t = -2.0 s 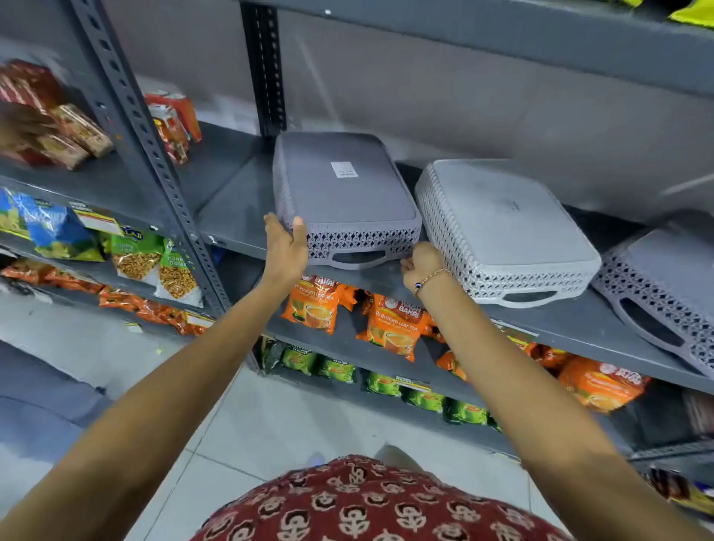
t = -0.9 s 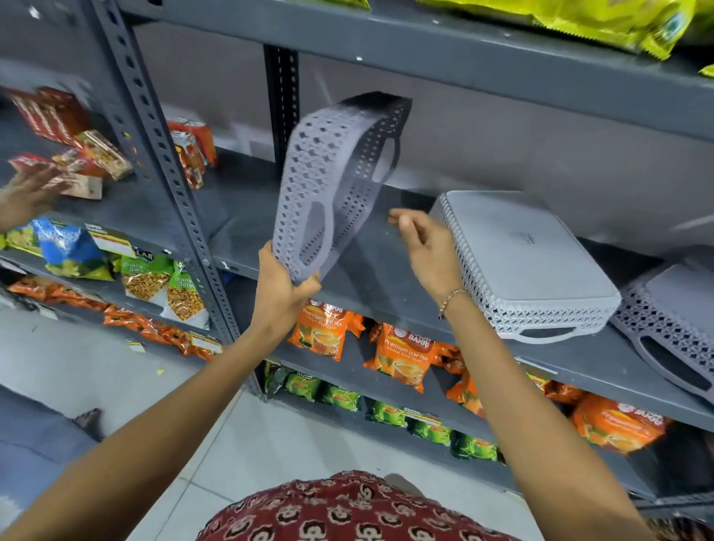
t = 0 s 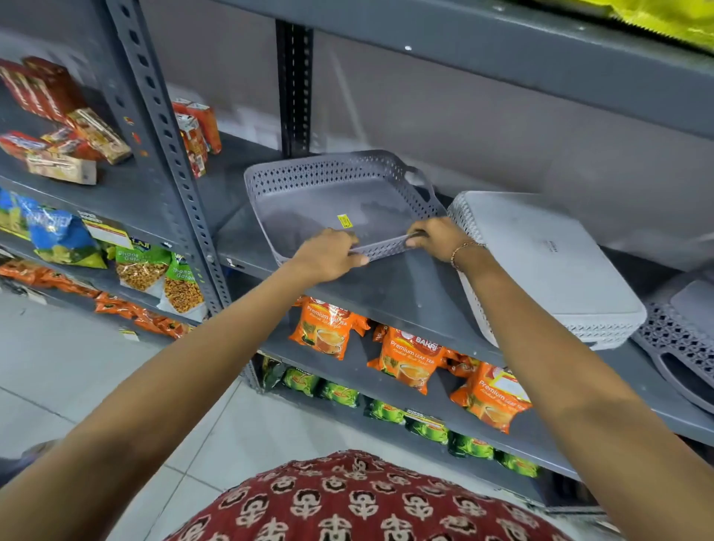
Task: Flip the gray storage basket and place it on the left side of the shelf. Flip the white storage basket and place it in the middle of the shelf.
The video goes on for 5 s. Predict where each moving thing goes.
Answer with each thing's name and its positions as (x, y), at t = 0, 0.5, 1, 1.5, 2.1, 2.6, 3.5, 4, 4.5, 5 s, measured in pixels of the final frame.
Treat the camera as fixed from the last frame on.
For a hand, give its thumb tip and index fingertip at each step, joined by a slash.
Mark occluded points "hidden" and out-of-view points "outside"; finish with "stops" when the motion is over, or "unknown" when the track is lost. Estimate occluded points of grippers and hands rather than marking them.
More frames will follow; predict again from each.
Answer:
white storage basket: (547, 265) (547, 265) (547, 265) (547, 265) (562, 267) (560, 235) (543, 274) (536, 268) stops
left hand: (362, 255)/(350, 249) (299, 244)/(291, 245) (359, 251)/(362, 218) (541, 321)/(543, 263) (535, 347)/(556, 283) (593, 319)/(548, 273) (571, 340)/(547, 320) (480, 304)/(482, 309) (539, 310)/(534, 292) outside
right hand: (409, 244)/(409, 240) (376, 260)/(375, 259) (414, 233)/(408, 240) (639, 301)/(617, 299) (651, 331)/(649, 325) (620, 314)/(613, 281) (615, 323)/(602, 320) (556, 320)/(547, 318) (594, 305)/(584, 307) outside

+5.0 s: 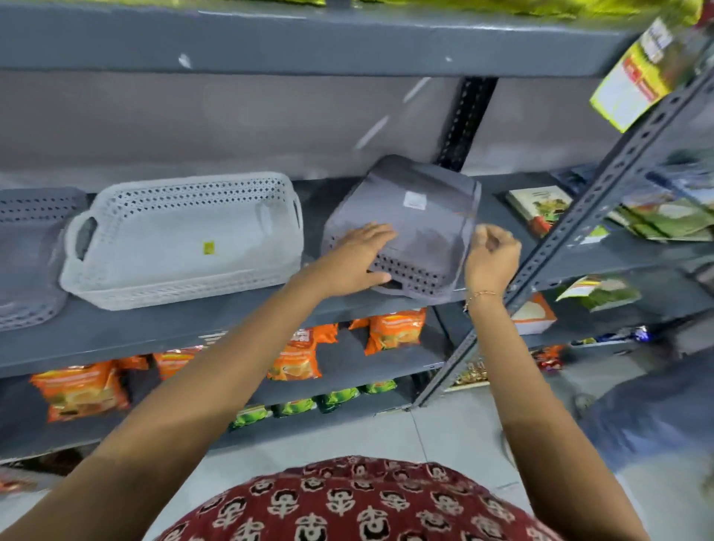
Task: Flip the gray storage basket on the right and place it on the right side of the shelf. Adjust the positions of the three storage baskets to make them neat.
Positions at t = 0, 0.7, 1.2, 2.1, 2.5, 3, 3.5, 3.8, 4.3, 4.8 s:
white storage basket: (190, 240) (190, 240) (190, 240) (190, 240) (190, 240) (193, 238) (208, 238) (215, 228) (217, 235) (220, 236)
gray storage basket: (404, 225) (401, 213) (391, 190) (407, 207) (398, 214) (400, 215) (402, 216) (403, 207) (409, 214) (411, 215)
left hand: (389, 275)/(393, 231) (423, 273)/(423, 207) (390, 191)/(381, 189) (413, 257)/(411, 261) (375, 266)/(370, 230) (274, 282)/(280, 272) (280, 277)/(297, 272) (282, 270)/(296, 269) (287, 276)/(302, 267) (305, 262)/(301, 254)
right hand: (482, 230)/(478, 237) (488, 244)/(477, 242) (468, 256)/(446, 235) (449, 242)/(446, 243) (419, 262)/(418, 252) (394, 266)/(383, 258) (395, 264)/(384, 260) (397, 255)/(384, 250) (399, 262)/(385, 254) (358, 240)/(366, 245)

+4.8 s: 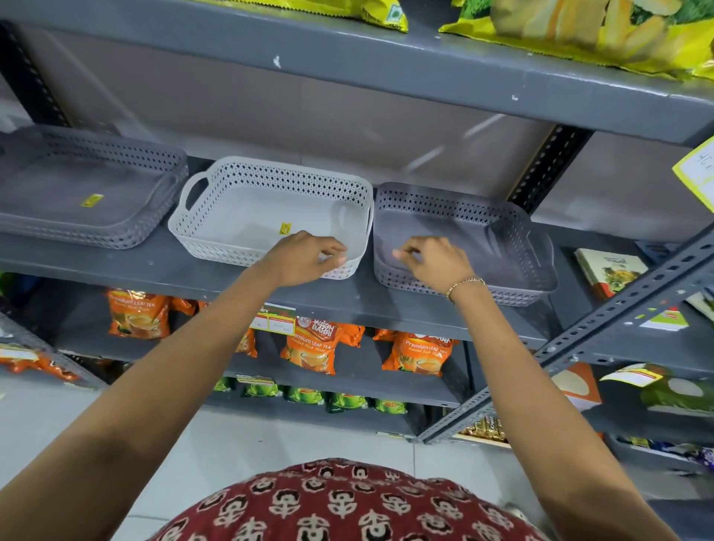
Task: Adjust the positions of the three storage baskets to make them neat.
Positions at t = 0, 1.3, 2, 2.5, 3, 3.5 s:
gray storage basket: (80, 187) outside outside outside outside outside
left hand: (343, 259)/(342, 252) (104, 233)/(102, 237) (119, 240)/(99, 244) (124, 235)/(103, 239) (123, 241)/(109, 244) (120, 239)/(100, 243)
right hand: (397, 253)/(405, 260) (219, 253)/(216, 241) (217, 252)/(214, 243) (218, 251)/(214, 240) stops

